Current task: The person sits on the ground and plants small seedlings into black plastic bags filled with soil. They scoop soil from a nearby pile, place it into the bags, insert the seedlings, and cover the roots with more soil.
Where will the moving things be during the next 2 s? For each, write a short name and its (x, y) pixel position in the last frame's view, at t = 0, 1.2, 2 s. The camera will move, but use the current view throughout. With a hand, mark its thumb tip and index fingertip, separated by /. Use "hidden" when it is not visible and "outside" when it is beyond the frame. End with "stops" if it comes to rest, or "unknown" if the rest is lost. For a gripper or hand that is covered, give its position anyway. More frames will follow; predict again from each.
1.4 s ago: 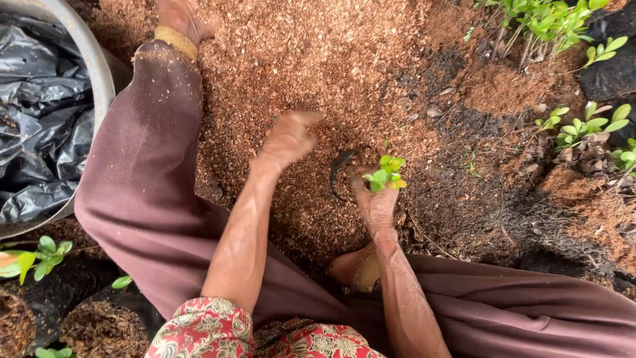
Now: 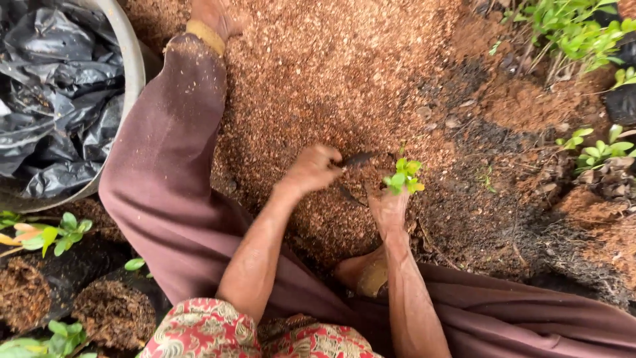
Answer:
left hand: (331, 165)/(335, 154) (324, 178)/(331, 167) (331, 171)/(325, 167)
right hand: (367, 173)/(386, 164) (371, 183)/(381, 176) (359, 181)/(367, 180)

